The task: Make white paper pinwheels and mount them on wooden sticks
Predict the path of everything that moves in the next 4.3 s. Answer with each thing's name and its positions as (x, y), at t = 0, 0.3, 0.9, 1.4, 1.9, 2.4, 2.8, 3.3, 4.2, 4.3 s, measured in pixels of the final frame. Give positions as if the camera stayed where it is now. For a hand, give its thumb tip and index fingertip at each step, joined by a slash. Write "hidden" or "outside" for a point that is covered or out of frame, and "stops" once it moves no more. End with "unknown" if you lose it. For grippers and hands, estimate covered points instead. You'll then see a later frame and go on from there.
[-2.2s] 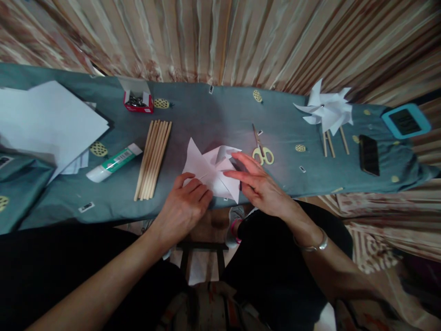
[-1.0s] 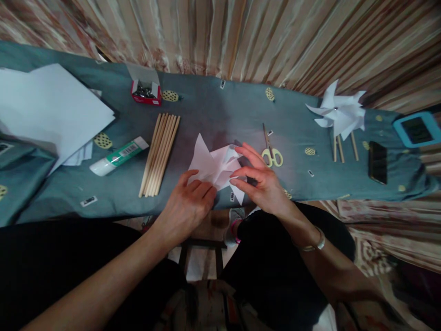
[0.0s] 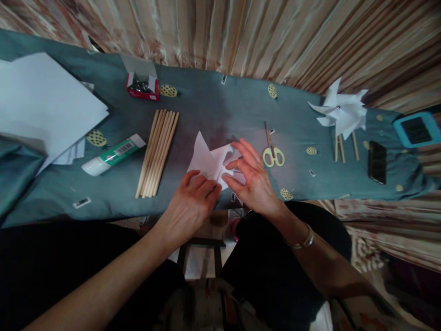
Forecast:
left hand: (216, 195)/(220, 190) (217, 195)/(221, 191) (217, 195)/(220, 192) (217, 195)/(219, 191) (177, 171)/(194, 165) (193, 170)/(200, 170) (207, 167)/(208, 169) (209, 165)/(209, 169) stops
right hand: (226, 176)/(224, 171) (226, 176)/(222, 173) (226, 176)/(216, 173) (226, 177)/(217, 175) (228, 178)/(215, 176) (230, 178)/(217, 175) (230, 178)/(218, 174) (228, 179)/(219, 173) (233, 178)/(222, 170) (234, 176)/(223, 170)

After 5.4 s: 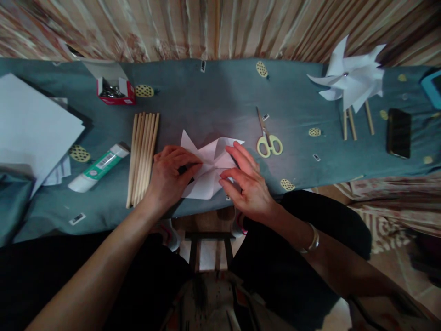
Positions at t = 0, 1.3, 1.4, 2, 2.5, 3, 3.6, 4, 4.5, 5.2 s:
right hand: (222, 181)/(220, 181) (220, 171)/(219, 177) (219, 171)/(217, 178) (218, 170)/(216, 177) (217, 170)/(214, 177) (215, 169)/(217, 175) (215, 170)/(215, 175) (215, 171)/(216, 172) (215, 170)/(214, 173) (215, 170)/(213, 174)

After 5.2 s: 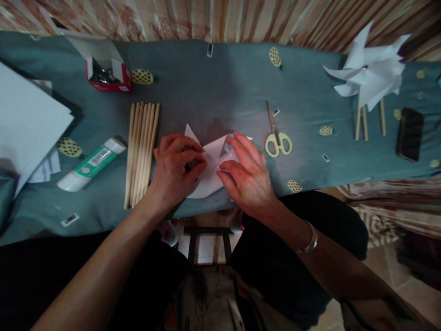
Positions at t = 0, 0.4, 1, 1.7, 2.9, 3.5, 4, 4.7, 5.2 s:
right hand: (221, 170)/(218, 173) (221, 170)/(221, 174) (223, 182)/(223, 180) (226, 174)/(225, 181) (222, 172)/(215, 172) (221, 171)/(219, 174) (221, 171)/(219, 174) (223, 169)/(217, 169) (224, 168)/(214, 160)

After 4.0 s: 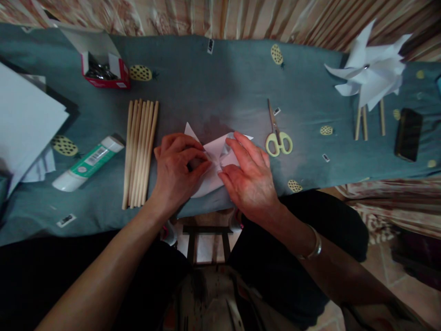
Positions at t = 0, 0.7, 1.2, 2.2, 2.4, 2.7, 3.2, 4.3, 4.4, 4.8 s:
white folded paper pinwheel: (216, 163) (216, 163) (216, 163) (214, 161) (212, 163) (211, 163) (211, 166) (214, 161) (214, 161) (201, 152)
left hand: (209, 160)/(208, 164) (208, 160)/(208, 163) (208, 161)/(210, 165) (209, 160)/(209, 162) (200, 155)/(203, 150) (178, 173)/(183, 164) (180, 217)/(178, 199) (216, 187)/(215, 164) (211, 184)/(212, 163) (133, 139)/(192, 146)
right hand: (221, 171)/(219, 173) (223, 169)/(217, 168) (224, 168)/(214, 159) (220, 173)/(209, 169) (209, 187)/(211, 171) (209, 191)/(212, 174) (220, 173)/(210, 174) (220, 168)/(211, 169) (220, 169)/(210, 169) (195, 200)/(203, 155)

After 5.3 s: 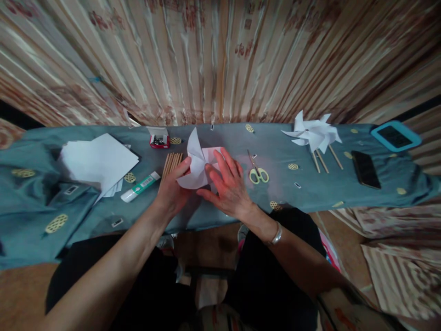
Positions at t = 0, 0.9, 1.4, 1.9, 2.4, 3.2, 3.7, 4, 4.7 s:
white folded paper pinwheel: (205, 164) (199, 169) (197, 174) (201, 177) (200, 175) (202, 175) (200, 172) (201, 173) (205, 177)
left hand: (191, 156)/(202, 156) (168, 160)/(195, 167) (183, 173)/(190, 173) (205, 179)/(203, 173) (204, 178)/(202, 174) (202, 176)/(200, 171) (199, 174)/(198, 169) (200, 174)/(199, 169) (207, 178)/(204, 175)
right hand: (197, 192)/(206, 167) (200, 196)/(202, 173) (197, 206)/(199, 181) (198, 206)/(200, 181) (202, 206)/(199, 177) (209, 188)/(212, 158) (219, 168)/(219, 157) (210, 176)/(213, 164) (206, 178)/(211, 169)

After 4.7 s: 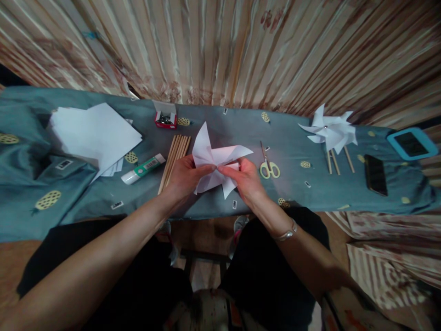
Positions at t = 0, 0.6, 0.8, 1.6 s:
white folded paper pinwheel: (216, 165) (217, 167) (217, 168) (207, 150)
left hand: (220, 167)/(215, 163) (219, 168)/(216, 164) (219, 168)/(216, 164) (207, 151)/(204, 150)
right hand: (217, 166)/(222, 157) (217, 167)/(223, 158) (217, 166)/(224, 158) (249, 139)/(243, 144)

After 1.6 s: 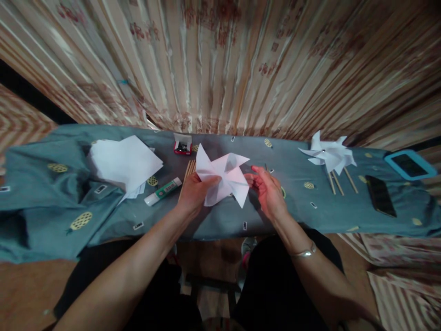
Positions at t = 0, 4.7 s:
white folded paper pinwheel: (223, 177) (143, 125)
left hand: (224, 178)/(220, 176) (147, 127)/(140, 121)
right hand: (259, 167)/(252, 170) (187, 142)/(183, 144)

